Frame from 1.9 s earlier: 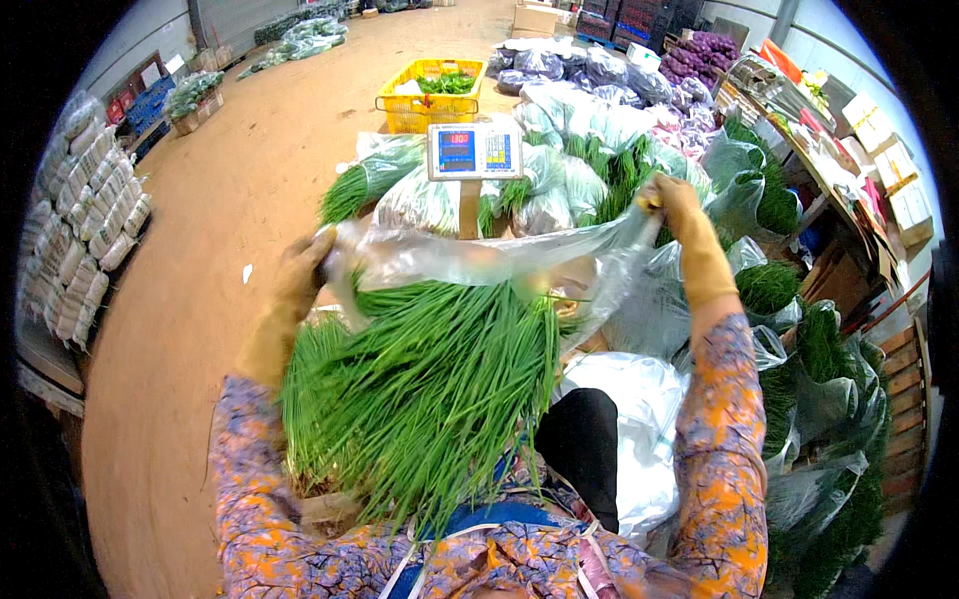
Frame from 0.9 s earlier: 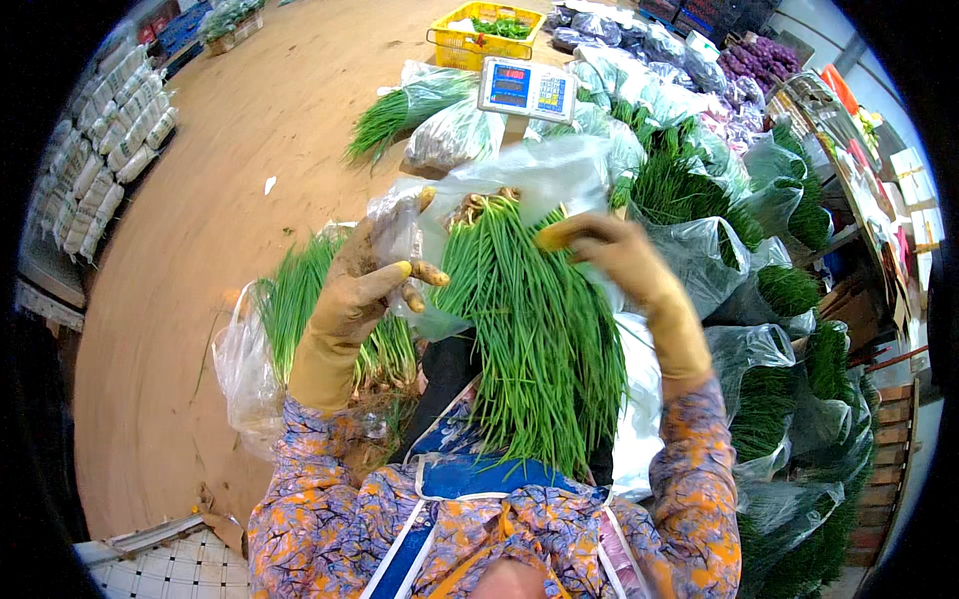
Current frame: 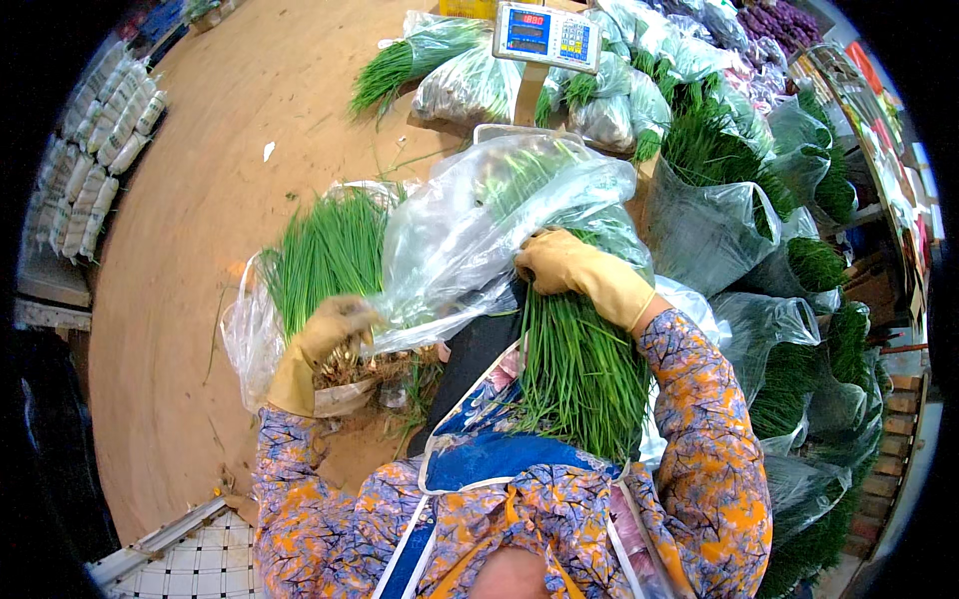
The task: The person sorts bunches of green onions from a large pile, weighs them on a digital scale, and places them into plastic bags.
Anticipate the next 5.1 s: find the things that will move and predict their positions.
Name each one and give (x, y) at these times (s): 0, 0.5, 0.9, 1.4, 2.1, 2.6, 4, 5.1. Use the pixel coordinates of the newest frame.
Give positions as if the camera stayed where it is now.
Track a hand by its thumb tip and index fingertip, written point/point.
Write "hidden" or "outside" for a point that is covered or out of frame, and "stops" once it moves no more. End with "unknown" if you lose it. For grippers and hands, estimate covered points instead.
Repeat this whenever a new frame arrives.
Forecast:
bunch of green onions: (566, 292) (575, 310) (569, 306) (570, 307) (610, 299) (635, 307) (460, 211) (516, 265)
clear plastic bag: (502, 217) (519, 190) (486, 204) (499, 205) (629, 188) (673, 182) (537, 168) (555, 196)
left hand: (364, 311)/(368, 304) (374, 185)/(381, 156) (504, 323)/(498, 297) (423, 366)/(421, 345) (629, 175)/(640, 184) (655, 232)/(635, 200) (427, 252)/(435, 240) (490, 268)/(494, 255)
right hand: (541, 279)/(528, 271) (543, 283)/(518, 270) (516, 289)/(512, 258) (524, 239)/(522, 235) (755, 222)/(748, 200) (641, 201)/(620, 196) (506, 264)/(489, 255) (522, 316)/(516, 307)

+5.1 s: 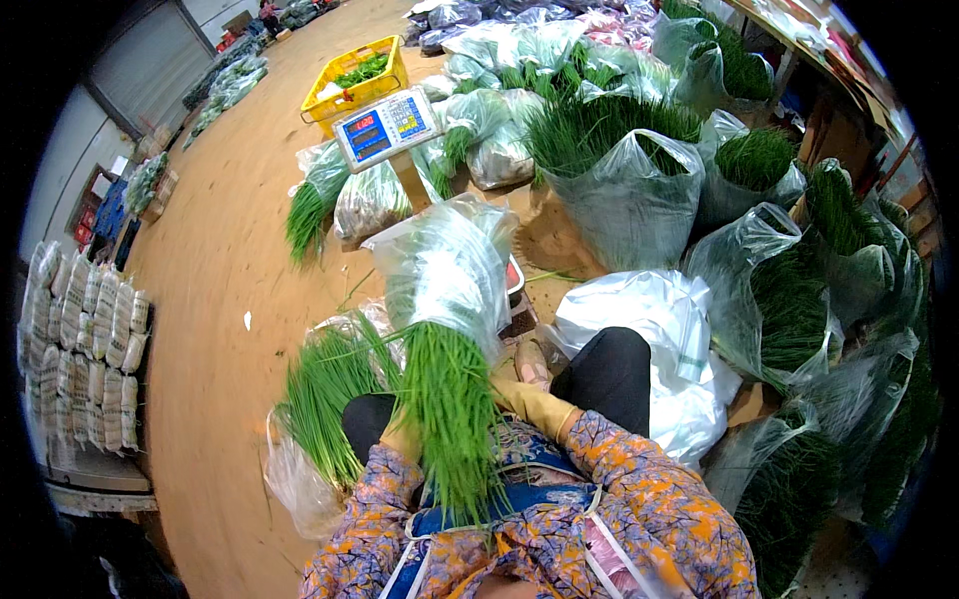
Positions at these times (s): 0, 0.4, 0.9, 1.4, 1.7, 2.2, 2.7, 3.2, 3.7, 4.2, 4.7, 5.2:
bunch of green onions: (447, 344) (433, 351) (404, 331) (461, 332) (464, 334) (465, 352) (458, 354) (452, 362) (451, 361) (462, 356) (469, 360) (474, 356)
clear plastic bag: (447, 270) (433, 281) (412, 236) (444, 282) (446, 292) (446, 314) (441, 312) (435, 314) (435, 317) (449, 332) (453, 336) (448, 321)
left hand: (405, 365)/(408, 352) (405, 375)/(409, 363) (352, 351)/(357, 338) (468, 362)/(459, 354) (470, 374)/(459, 365) (439, 382)/(435, 377) (423, 411)/(419, 414) (402, 389)/(406, 392) (399, 390)/(406, 395) (432, 462)/(425, 463) (411, 435)/(407, 413) (373, 359)/(383, 353)
right hand: (479, 384)/(475, 376) (505, 348)/(494, 359) (452, 307)/(429, 307) (507, 345)/(501, 333) (491, 372)/(481, 341) (530, 345)/(522, 339) (565, 317)/(558, 314) (495, 385)/(495, 369) (526, 316)/(526, 312) (543, 363)/(537, 375) (544, 362)/(539, 373) (562, 292)/(556, 305)

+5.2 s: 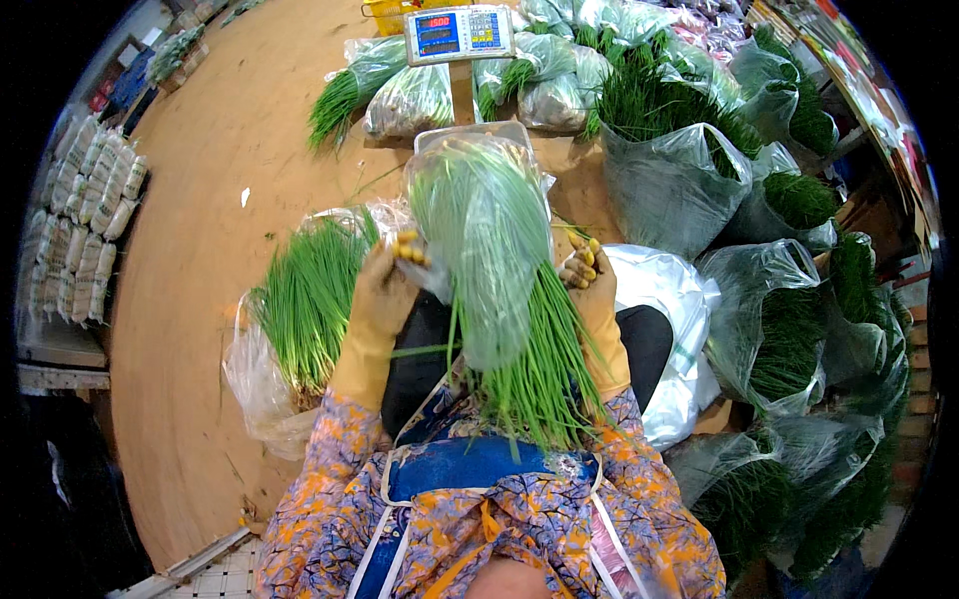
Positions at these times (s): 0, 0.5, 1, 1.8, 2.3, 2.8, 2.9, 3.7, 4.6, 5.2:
bunch of green onions: (498, 277) (499, 278) (496, 280) (455, 275) (468, 279) (454, 224) (461, 178) (499, 5) (484, 255) (467, 252)
clear plastic bag: (482, 232) (477, 220) (485, 242) (461, 232) (463, 218) (445, 148) (459, 113) (476, 71) (485, 223) (480, 211)
left hand: (393, 249)/(405, 246) (329, 282)/(335, 277) (398, 209)/(410, 205) (472, 296)/(473, 293) (410, 247)/(410, 200) (452, 169)/(457, 139) (460, 110)/(463, 105) outside (362, 263)/(380, 271) (492, 265)/(490, 264)
right hand: (599, 244)/(591, 253) (618, 243)/(608, 233) (606, 246)/(581, 239) (472, 265)/(439, 259) (490, 277)/(477, 221) (474, 144)/(468, 144) (474, 97)/(472, 101) outside (585, 225)/(560, 221) (495, 231)/(459, 228)

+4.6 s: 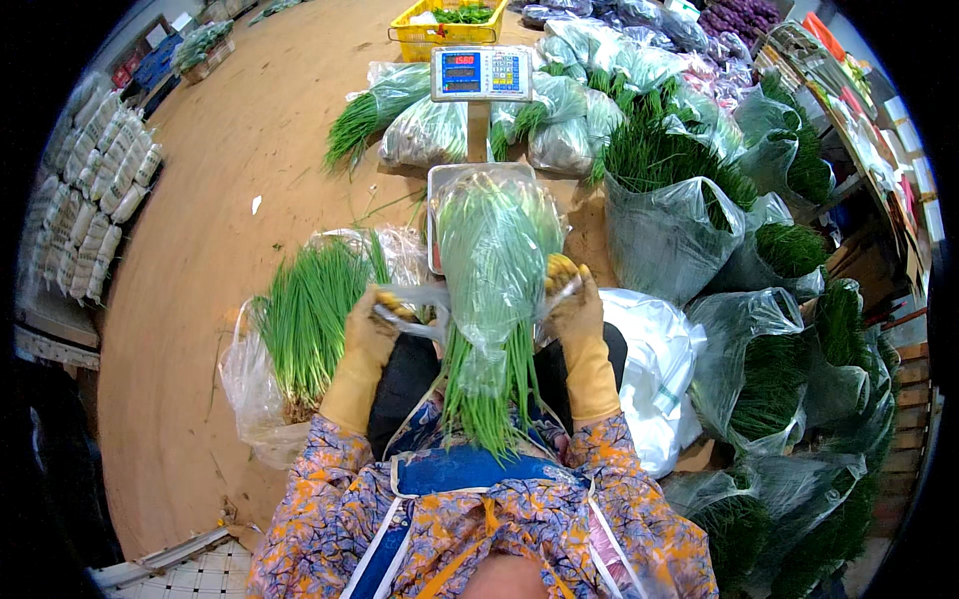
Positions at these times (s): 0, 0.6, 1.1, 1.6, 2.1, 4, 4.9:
bunch of green onions: (491, 292) (477, 288) (467, 287) (461, 278) (461, 286) (470, 294) (473, 294)
clear plastic bag: (494, 262) (492, 251) (489, 253) (483, 244) (479, 256) stops
left hand: (377, 287)/(393, 297) (499, 302)/(497, 301) (446, 307)/(451, 316) (439, 299)/(434, 322) (435, 323)/(438, 309) (445, 328)/(445, 318) (453, 333)/(453, 328)
right hand: (586, 271)/(564, 265) (505, 271)/(471, 265) (440, 308)/(439, 309) (451, 314)/(454, 309) (436, 331)/(447, 344) (457, 333)/(462, 332) (462, 342)/(468, 346)

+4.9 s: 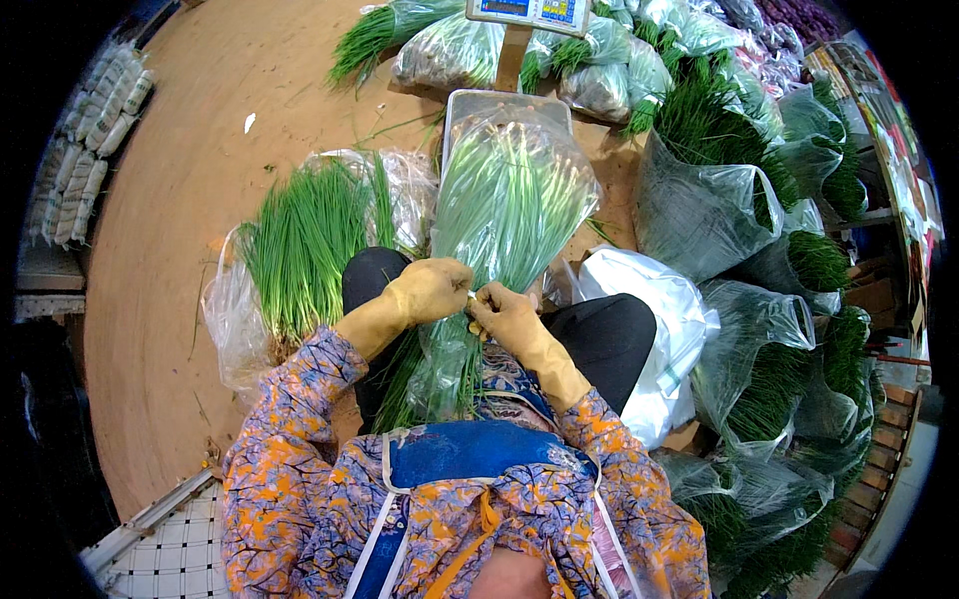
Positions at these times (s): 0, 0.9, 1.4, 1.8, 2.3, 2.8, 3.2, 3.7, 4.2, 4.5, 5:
bunch of green onions: (489, 247) (487, 248) (486, 250) (487, 254) (487, 250) (487, 251) (487, 254) (488, 247) (491, 246) (493, 232) (488, 226)
left hand: (462, 291)/(462, 284) (463, 294)/(468, 287) (460, 305)/(468, 298) (461, 303)/(460, 298) (457, 301)/(467, 294) (469, 304)/(470, 294) (459, 293)/(460, 289) (467, 298)/(469, 293) (494, 252)/(473, 209) (504, 270)/(483, 220) (456, 269)/(456, 269)
right hand: (471, 302)/(477, 306) (473, 306)/(482, 305) (471, 310)/(476, 310) (476, 312)/(481, 312) (469, 300)/(484, 299) (477, 310)/(485, 307) (481, 326)/(487, 320) (469, 326)/(480, 326) (529, 177)/(527, 162) (522, 145)/(521, 141) (515, 153)/(536, 167)

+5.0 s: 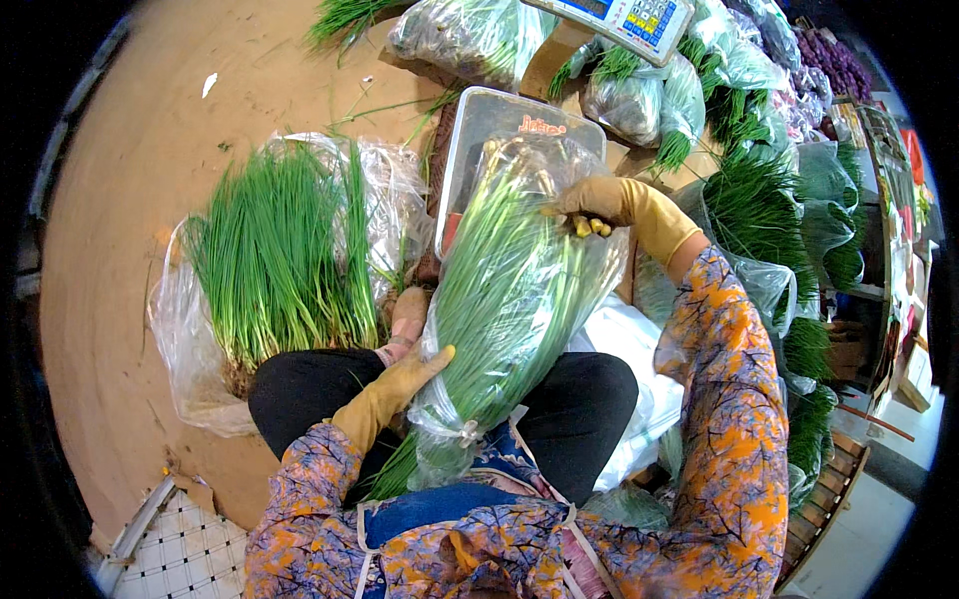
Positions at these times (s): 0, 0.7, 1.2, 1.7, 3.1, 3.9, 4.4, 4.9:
bunch of green onions: (498, 299) (488, 274) (489, 268) (486, 271) (451, 260) (480, 274) (688, 88) (754, 115)
clear plastic bag: (509, 285) (507, 267) (508, 263) (504, 267) (478, 259) (509, 270) (701, 83) (756, 100)
left hand: (455, 357)/(448, 333) (407, 266)/(406, 228) (398, 267)/(399, 229) (398, 261)/(399, 227) (383, 254)/(381, 231) (473, 289)/(469, 240) (758, 22)/outside (453, 109)/(423, 82)
right hand: (546, 208)/(567, 229) (580, 284)/(544, 297) (570, 291)/(554, 305) (562, 305)/(531, 311) (526, 328)/(505, 319) (546, 298)/(532, 279) (796, 157)/(780, 140) (731, 295)/(726, 281)

